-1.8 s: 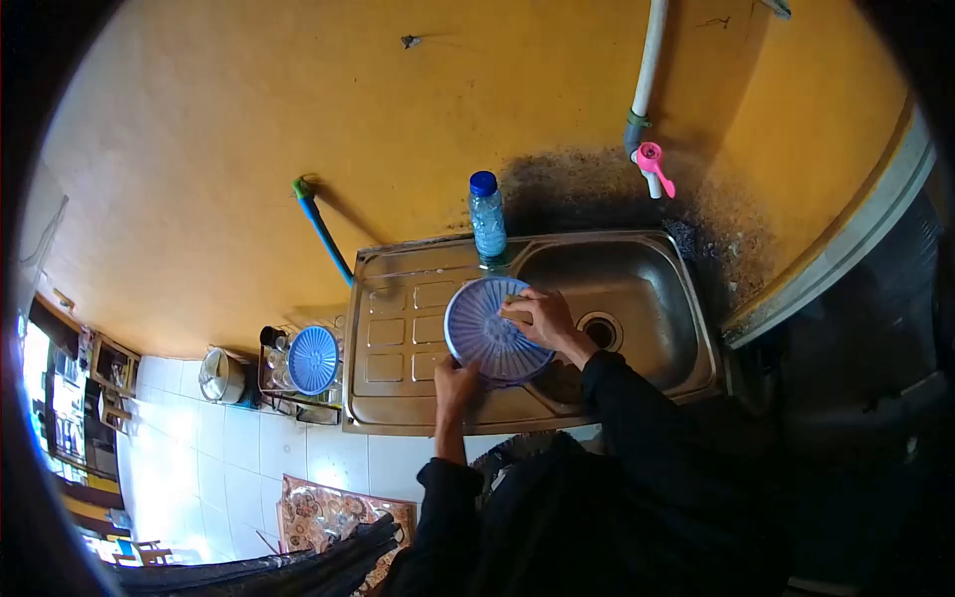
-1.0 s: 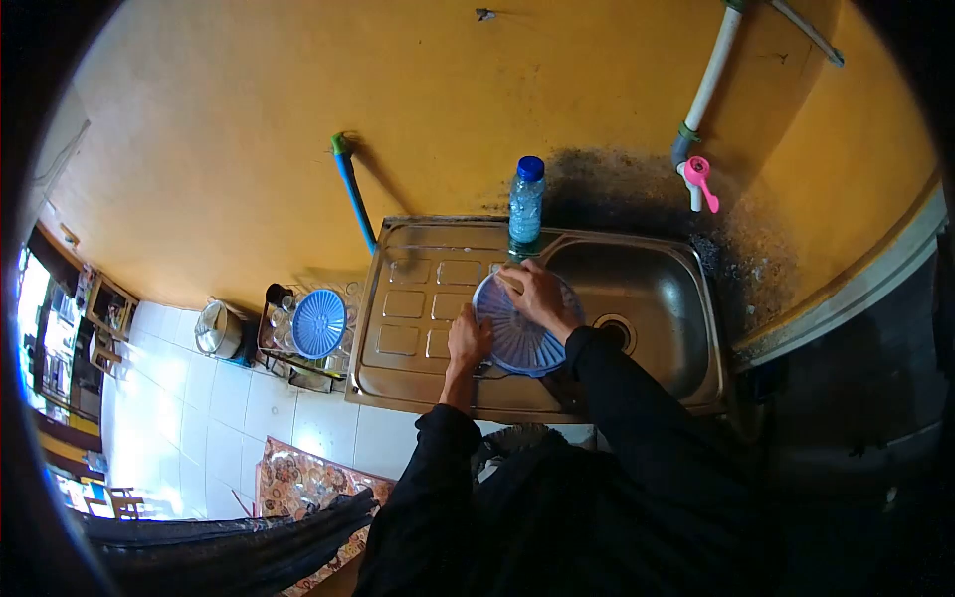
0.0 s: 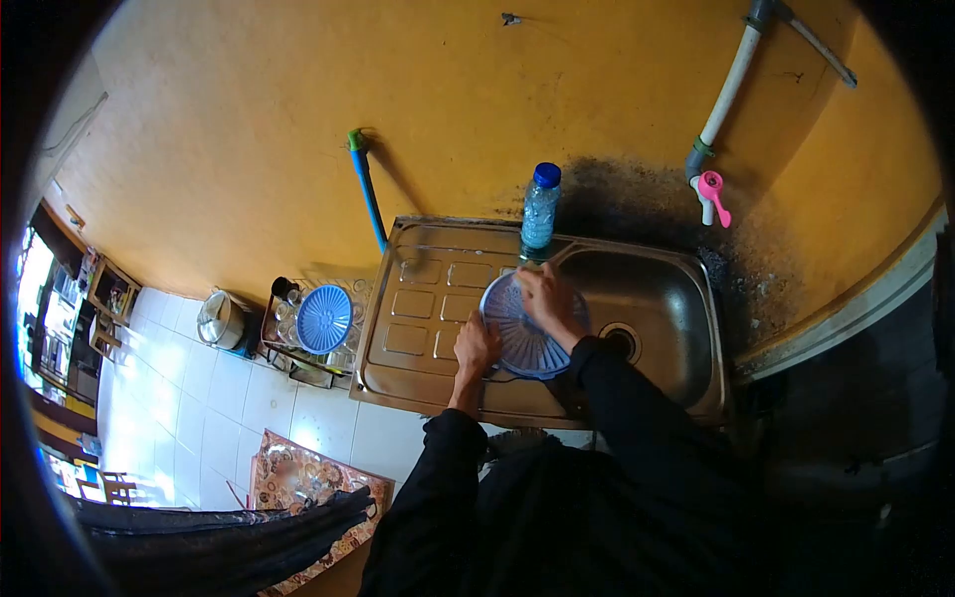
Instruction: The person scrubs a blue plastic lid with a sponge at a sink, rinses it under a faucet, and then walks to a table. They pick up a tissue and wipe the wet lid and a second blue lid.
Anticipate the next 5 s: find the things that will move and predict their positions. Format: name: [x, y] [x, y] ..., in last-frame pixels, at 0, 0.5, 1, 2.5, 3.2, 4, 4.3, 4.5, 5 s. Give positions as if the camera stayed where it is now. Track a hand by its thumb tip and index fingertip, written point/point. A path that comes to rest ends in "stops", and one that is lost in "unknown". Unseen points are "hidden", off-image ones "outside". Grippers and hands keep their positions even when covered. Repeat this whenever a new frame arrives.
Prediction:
round blue ribbed plastic lid: [534, 322] [526, 314] [527, 318] [544, 311] [540, 310] [537, 322] [552, 315] stops
tan and pink scrubbing sponge: [525, 278] [540, 269] [539, 303] [524, 272] [566, 261] [552, 296] [522, 290] [550, 264] [521, 295]
left hand: [495, 322]/[481, 321] [489, 321]/[476, 319] [487, 302]/[481, 301] [495, 313]/[492, 295] [490, 314]/[486, 296] [493, 307]/[488, 293] [504, 308]/[502, 292] stops
right hand: [521, 288]/[514, 273] [536, 275]/[531, 261] [540, 319]/[531, 303] [525, 286]/[516, 273] [560, 273]/[551, 262] [553, 309]/[541, 301] [520, 299]/[514, 285] [541, 284]/[531, 270] [525, 302]/[513, 288]

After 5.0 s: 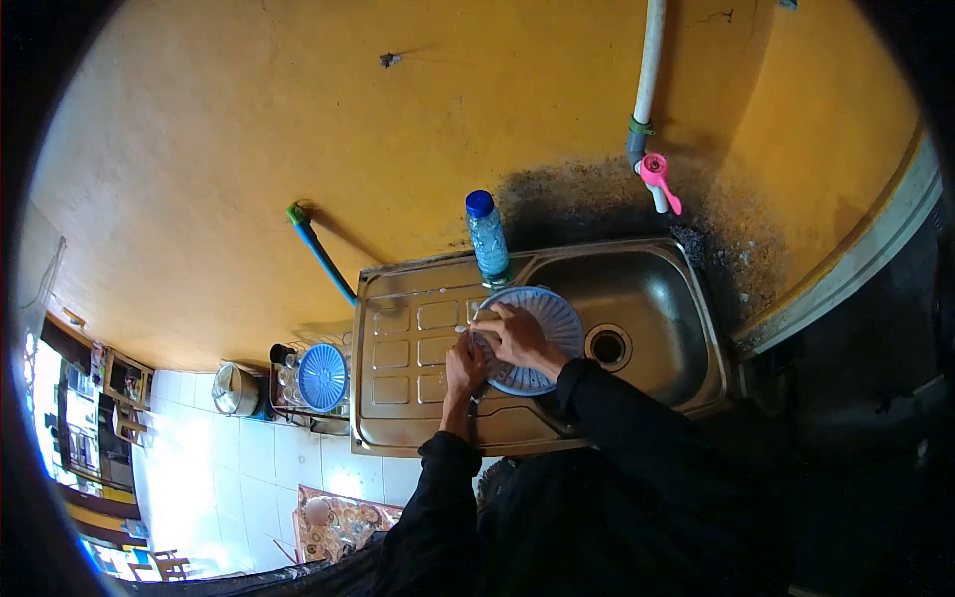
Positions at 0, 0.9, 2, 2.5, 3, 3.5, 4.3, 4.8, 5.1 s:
round blue ribbed plastic lid: [527, 340] [527, 335] [506, 334] [509, 335] [512, 340] [513, 345] [511, 343] stops
tan and pink scrubbing sponge: [486, 327] [570, 310] [527, 338] [502, 373] [494, 341] [474, 363] [486, 349] stops
left hand: [476, 343]/[474, 332] [479, 340]/[476, 328] [458, 340]/[455, 329] [457, 340]/[455, 327] [457, 338]/[459, 334] [458, 341]/[458, 335] [458, 341]/[459, 337] [459, 346]/[462, 347] [472, 351]/[473, 348]
right hand: [492, 333]/[477, 321] [573, 326]/[562, 313] [532, 353]/[519, 352] [509, 384]/[495, 380] [501, 360]/[489, 355] [486, 377]/[470, 376] [498, 365]/[483, 363] [490, 363]/[474, 353] [484, 360]/[472, 343]

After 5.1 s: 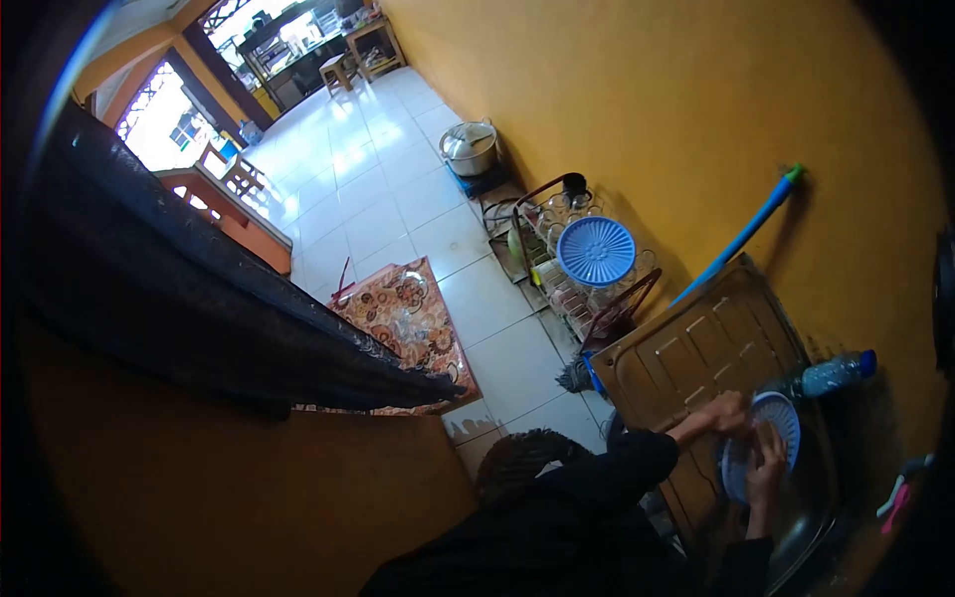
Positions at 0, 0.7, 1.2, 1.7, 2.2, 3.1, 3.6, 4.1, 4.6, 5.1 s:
round blue ribbed plastic lid: [761, 446] [756, 441] [755, 441] [753, 437] [754, 428] stops
tan and pink scrubbing sponge: [757, 439] [766, 427] [771, 421] [773, 404] [773, 394] [777, 385] [775, 384] [782, 393] [785, 409] [778, 425]
left hand: [745, 422]/[739, 415] [743, 429]/[751, 386] [742, 419]/[750, 386] [737, 416]/[747, 384] [740, 409]/[747, 377] [736, 402]/[745, 377] stops
right hand: [752, 446]/[759, 423] [763, 437]/[773, 421] [765, 425]/[773, 407] [770, 410]/[777, 390] [770, 399]/[779, 379] [773, 390]/[781, 380] [770, 390]/[778, 379] [778, 395]/[786, 386] [779, 410]/[788, 403] [775, 426]/[782, 418]

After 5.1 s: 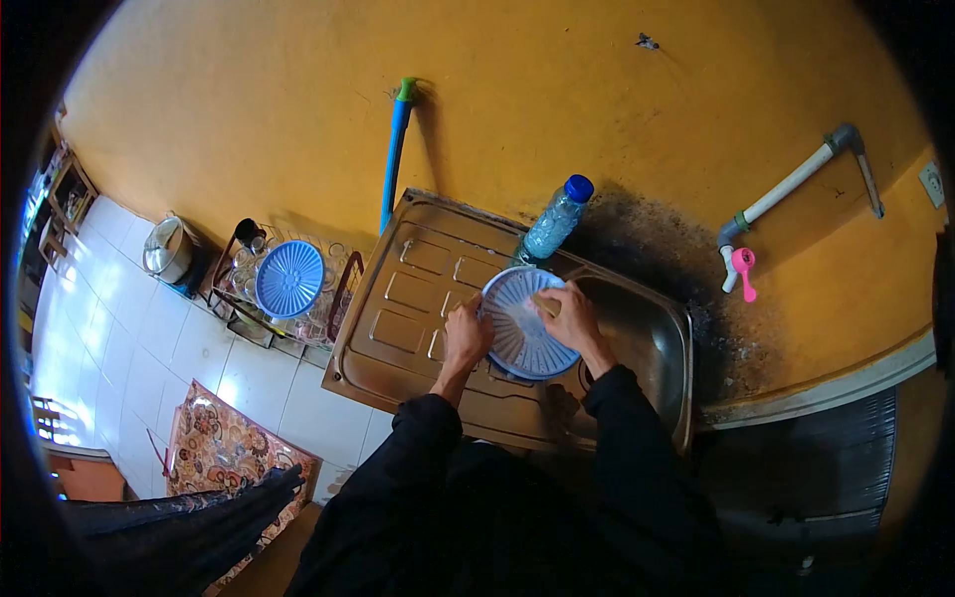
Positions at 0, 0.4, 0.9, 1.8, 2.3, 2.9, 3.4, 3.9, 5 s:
tan and pink scrubbing sponge: [545, 304] [549, 312] [583, 316] [563, 334] [575, 359] [540, 351] [517, 362] [535, 324] [504, 298]
right hand: [541, 308]/[544, 296] [545, 315]/[549, 300] [580, 322]/[577, 309] [567, 352]/[554, 344] [580, 371]/[568, 361] [538, 369]/[533, 355] [512, 375]/[511, 358] [530, 340]/[529, 324] [502, 306]/[502, 288]

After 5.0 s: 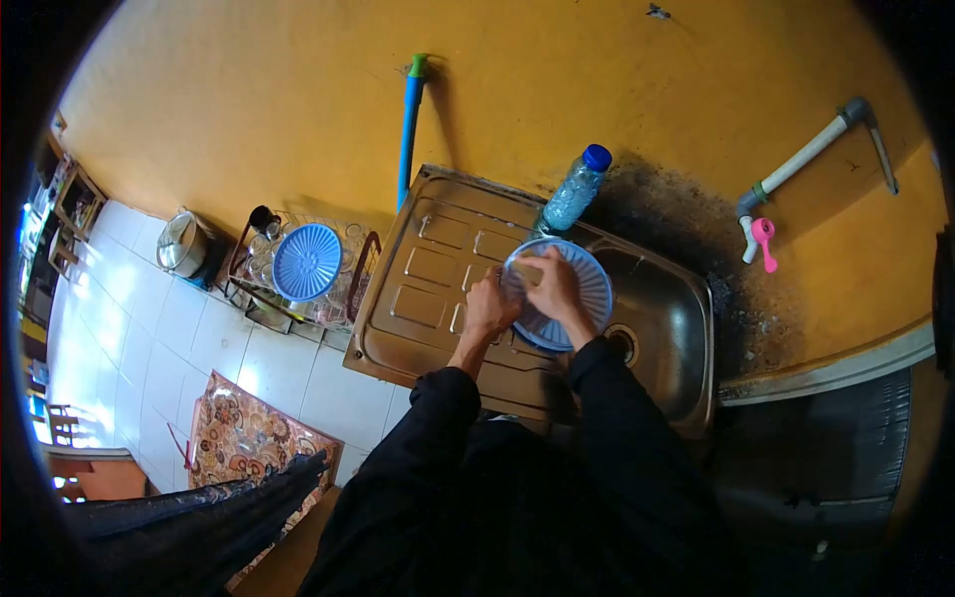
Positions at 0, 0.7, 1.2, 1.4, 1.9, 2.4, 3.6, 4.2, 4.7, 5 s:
tan and pink scrubbing sponge: [525, 270] [550, 255] [520, 268] [549, 256] [587, 319] [553, 266] [571, 340] [515, 288] [538, 249] [589, 278]
left hand: [511, 295]/[498, 271] [504, 293]/[501, 269] [506, 292]/[504, 275] [507, 291]/[503, 275] [501, 283]/[496, 265] [500, 282]/[494, 266] [501, 277]/[499, 265] [492, 280]/[501, 275] stops
right hand: [524, 278]/[523, 260] [546, 262]/[548, 244] [521, 278]/[516, 259] [549, 269]/[542, 253] [586, 335]/[579, 322] [554, 281]/[548, 268] [573, 361]/[560, 349] [516, 310]/[508, 295] [541, 267]/[528, 246] [592, 296]/[577, 281]

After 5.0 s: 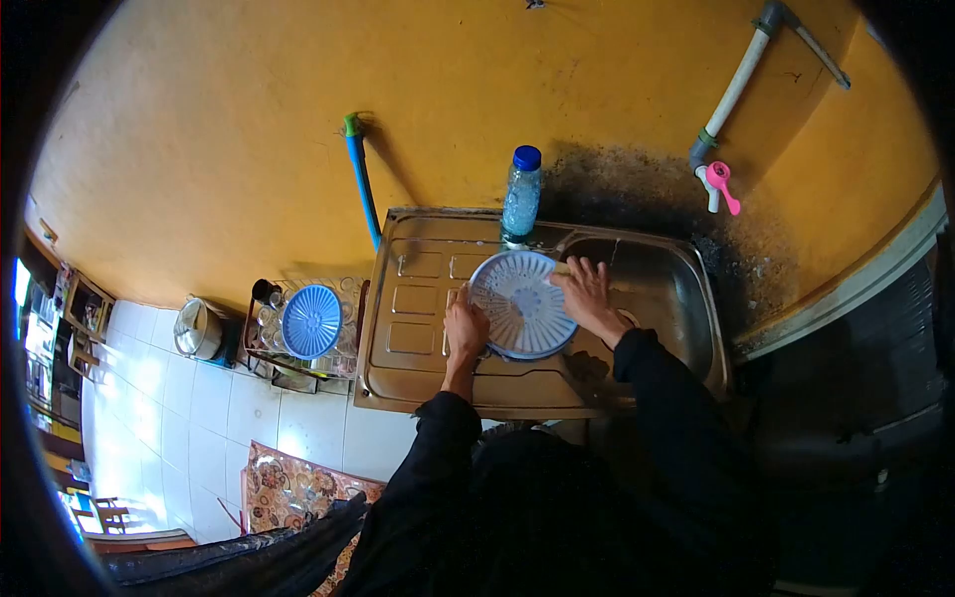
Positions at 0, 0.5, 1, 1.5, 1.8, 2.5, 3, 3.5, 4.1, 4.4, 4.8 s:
round blue ribbed plastic lid: [524, 304] [511, 295] [560, 299] [594, 303] [610, 258] [653, 244] [658, 246] [631, 239] [615, 238] [621, 247] [618, 250]
tan and pink scrubbing sponge: [561, 273] [604, 320] [555, 255] [635, 248] [656, 285] hidden hidden hidden [558, 351] [584, 353] [583, 323]
left hand: [471, 305]/[464, 283] [462, 304]/[457, 284] [515, 299]/[513, 276] [555, 285]/[552, 269] [565, 255]/[555, 238] [625, 231]/[617, 225] [618, 248]/[619, 236] [602, 231]/[601, 215] [577, 232]/[575, 220] [587, 241]/[588, 232] [581, 246]/[584, 237]
right hand: [568, 290]/[551, 279] [602, 309]/[608, 291] [567, 282]/[575, 248] [633, 256]/[640, 230] [659, 293]/[666, 276] [574, 353]/[576, 329] [760, 246]/[767, 238] [595, 353]/[595, 328] [583, 351]/[579, 334] [603, 370]/[599, 355] [577, 342]/[576, 311]

